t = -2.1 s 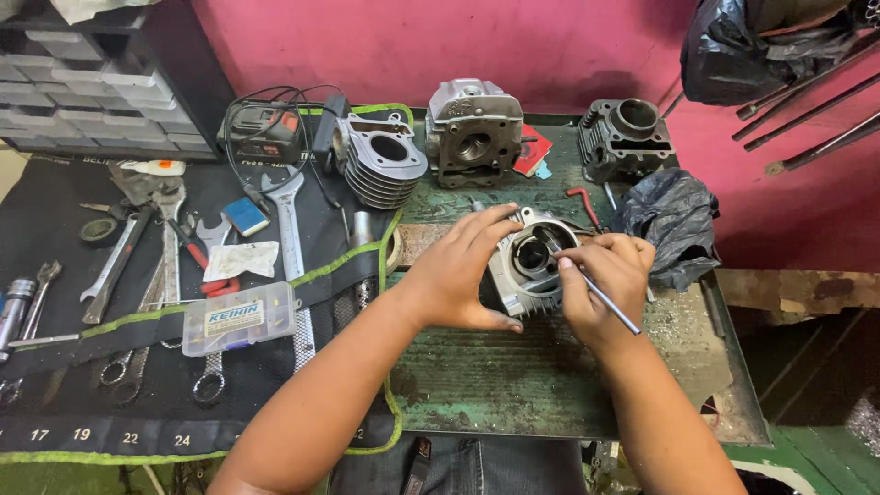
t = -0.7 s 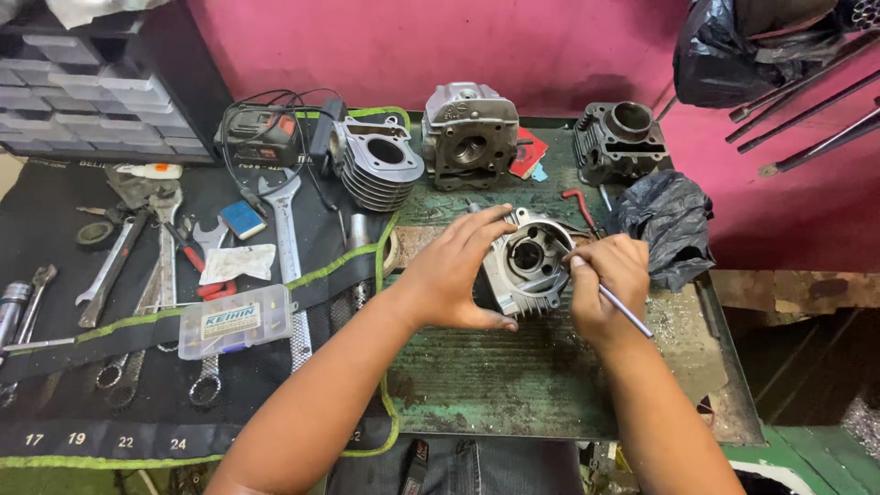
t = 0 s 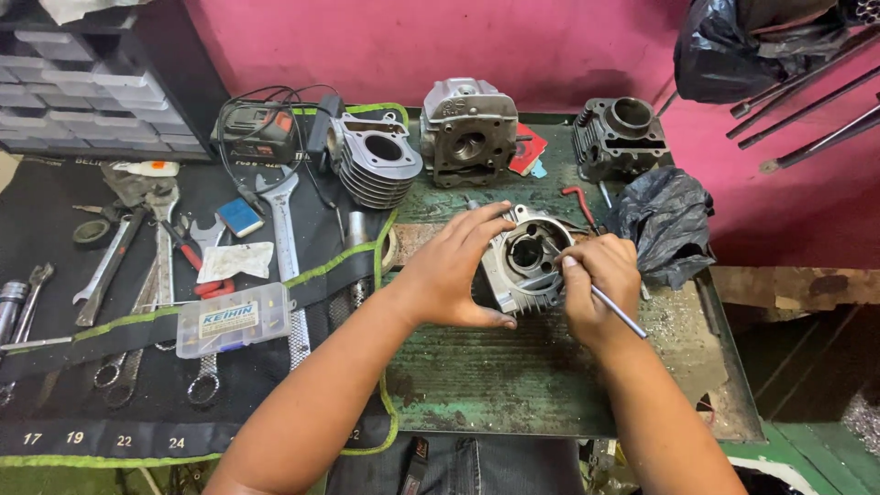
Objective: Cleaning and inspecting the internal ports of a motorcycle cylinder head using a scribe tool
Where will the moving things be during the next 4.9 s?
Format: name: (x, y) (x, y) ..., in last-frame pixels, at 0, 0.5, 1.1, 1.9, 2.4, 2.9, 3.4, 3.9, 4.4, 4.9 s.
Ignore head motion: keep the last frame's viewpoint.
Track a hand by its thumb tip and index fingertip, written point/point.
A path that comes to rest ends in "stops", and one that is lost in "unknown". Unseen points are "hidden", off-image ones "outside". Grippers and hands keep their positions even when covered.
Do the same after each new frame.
thin silver-handled brush (scribe tool): (595, 292) (585, 296) (581, 299) (579, 302) (591, 301) (590, 297) (607, 290) (611, 298) (604, 297) (613, 297)
right hand: (570, 255)/(559, 265) (548, 270)/(545, 280) (547, 273)/(539, 281) (542, 275)/(543, 287) (552, 277)/(548, 290) (551, 274)/(550, 288) (571, 271)/(573, 284) (567, 277)/(570, 290) (561, 283)/(572, 296) (575, 271)/(579, 283)

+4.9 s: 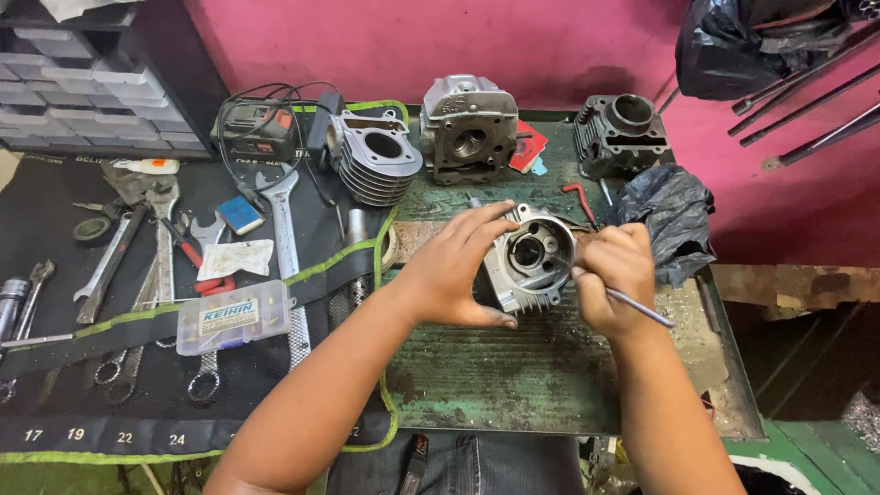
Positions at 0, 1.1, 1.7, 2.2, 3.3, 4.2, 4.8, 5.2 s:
thin silver-handled brush (scribe tool): (612, 293) (596, 291) (596, 286) (595, 284) (585, 285) (576, 289) (580, 285) (567, 301)
right hand: (574, 267)/(578, 279) (561, 261)/(551, 270) (567, 253)/(557, 262) (566, 250)/(560, 260) (548, 265)/(556, 262) (540, 264)/(542, 262) (545, 256)/(548, 254) (530, 268)/(535, 267)

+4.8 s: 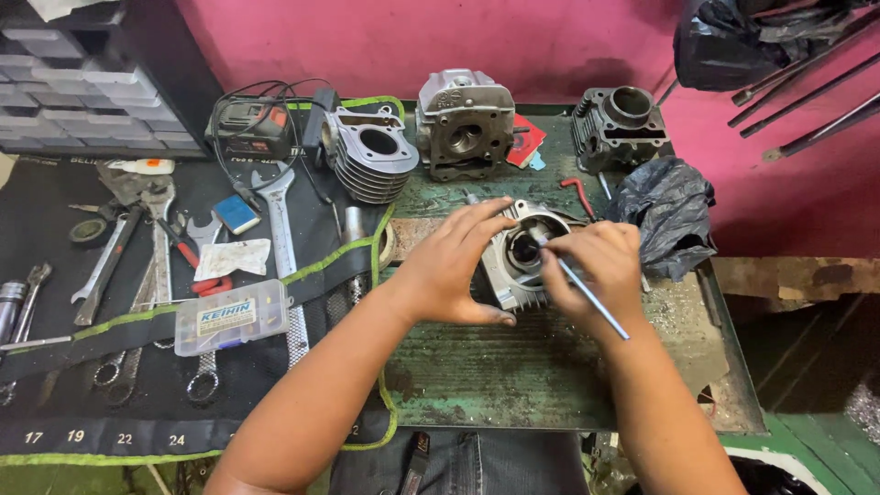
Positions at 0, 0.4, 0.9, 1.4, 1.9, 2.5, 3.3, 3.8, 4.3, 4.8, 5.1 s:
silver finned cylinder head: (523, 254) (526, 255) (524, 253) (521, 252) (507, 242) (504, 236) (502, 245) (503, 243) (500, 231) stops
thin silver-handled brush (scribe tool): (577, 282) (564, 299) (553, 303) (585, 282) (585, 265) (587, 256) (583, 247) (591, 248) (606, 262) (601, 288) (585, 285)
left hand: (517, 326)/(514, 222) (518, 328)/(516, 224) (514, 327)/(511, 222) (510, 323)/(500, 234) (508, 280)/(466, 233) (490, 229)/(457, 224) (508, 297)/(500, 212) (503, 295)/(483, 252) (498, 278)/(480, 241) (512, 288)/(480, 239) (504, 301)/(472, 240)
right hand: (542, 253)/(545, 251) (527, 266)/(532, 264) (510, 276)/(510, 273) (552, 247)/(548, 238) (565, 240)/(557, 222) (540, 254)/(570, 214) (548, 234)/(571, 210) (557, 230)/(582, 209) (582, 238)/(578, 222) (546, 269)/(550, 264) (541, 260)/(539, 259)

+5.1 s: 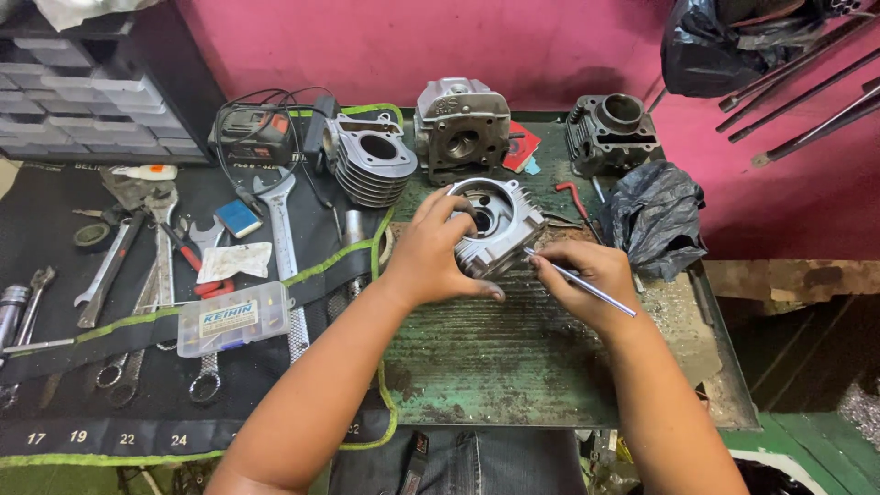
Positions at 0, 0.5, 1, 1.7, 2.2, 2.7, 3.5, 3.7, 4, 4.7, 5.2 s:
thin silver-handled brush (scribe tool): (577, 281) (565, 296) (581, 268) (586, 265) (580, 268) (580, 273) (590, 266) (578, 276) (575, 276) (579, 272) (567, 294)
left hand: (499, 298)/(468, 240) (501, 293)/(486, 225) (500, 292)/(484, 227) (501, 291)/(487, 229) (504, 292)/(487, 229) (500, 293)/(485, 230) (501, 292)/(486, 231) (502, 288)/(486, 235) (499, 289)/(474, 240) stops
right hand: (535, 257)/(532, 257) (515, 273)/(523, 284) (536, 243)/(538, 266) (541, 242)/(534, 259) (541, 236)/(533, 256) (540, 237)/(526, 270) (553, 228)/(535, 262) (539, 237)/(535, 275) (545, 231)/(537, 273) (548, 228)/(538, 272) (522, 250)/(527, 290)

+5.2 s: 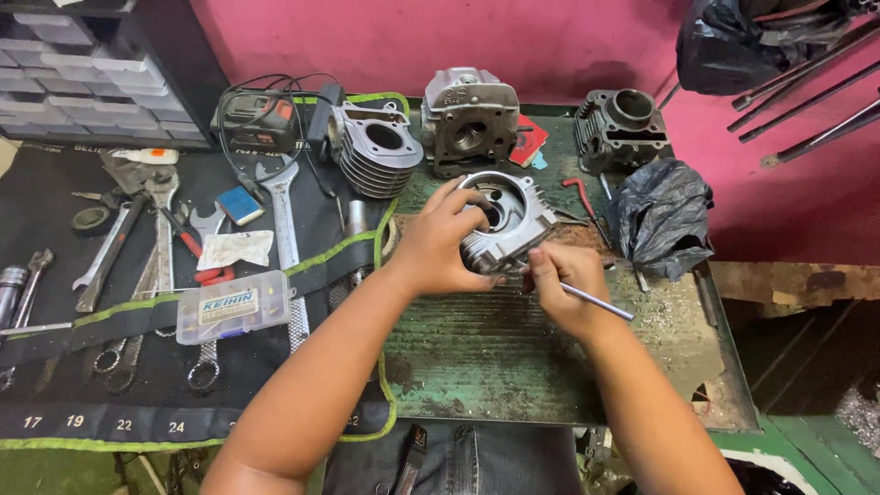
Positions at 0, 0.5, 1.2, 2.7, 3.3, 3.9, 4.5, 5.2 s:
thin silver-handled brush (scribe tool): (575, 292) (585, 277) (560, 266) (551, 295) (553, 293) (564, 284) (572, 288) (588, 279)
left hand: (498, 281)/(479, 233) (501, 282)/(480, 233) (489, 293)/(469, 231) (486, 285)/(471, 225) (487, 287)/(470, 225) (492, 286)/(470, 224) (486, 284)/(466, 224) (483, 281)/(463, 222)
right hand: (530, 246)/(533, 287) (549, 234)/(541, 269) (530, 259)/(518, 254) (506, 268)/(508, 282) (510, 277)/(504, 268) (513, 268)/(511, 270) (525, 266)/(521, 269) (541, 254)/(538, 263)

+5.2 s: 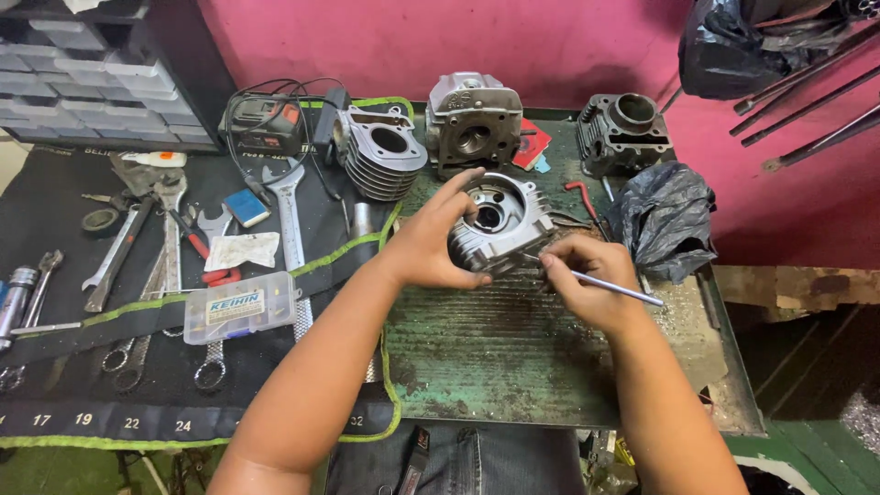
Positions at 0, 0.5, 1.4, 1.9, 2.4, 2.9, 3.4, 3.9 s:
silver finned cylinder head: (498, 226) (497, 225) (490, 226) (486, 241) (487, 252) (488, 250) (503, 241) (507, 238)
thin silver-handled brush (scribe tool): (591, 281) (592, 278) (620, 279) (605, 254) (573, 259) (567, 255) (580, 246) (590, 245)
left hand: (488, 282)/(467, 224) (492, 277)/(469, 228) (498, 255)/(464, 226) (496, 244)/(457, 222) (497, 248)/(463, 225) (503, 239)/(478, 191) (483, 232)/(484, 179) (514, 265)/(487, 182)
right hand: (544, 256)/(541, 264) (554, 247)/(549, 252) (596, 240)/(583, 245) (587, 224)/(584, 215) (550, 236)/(538, 209) (543, 228)/(535, 218) (568, 224)/(554, 234) (573, 224)/(558, 241)

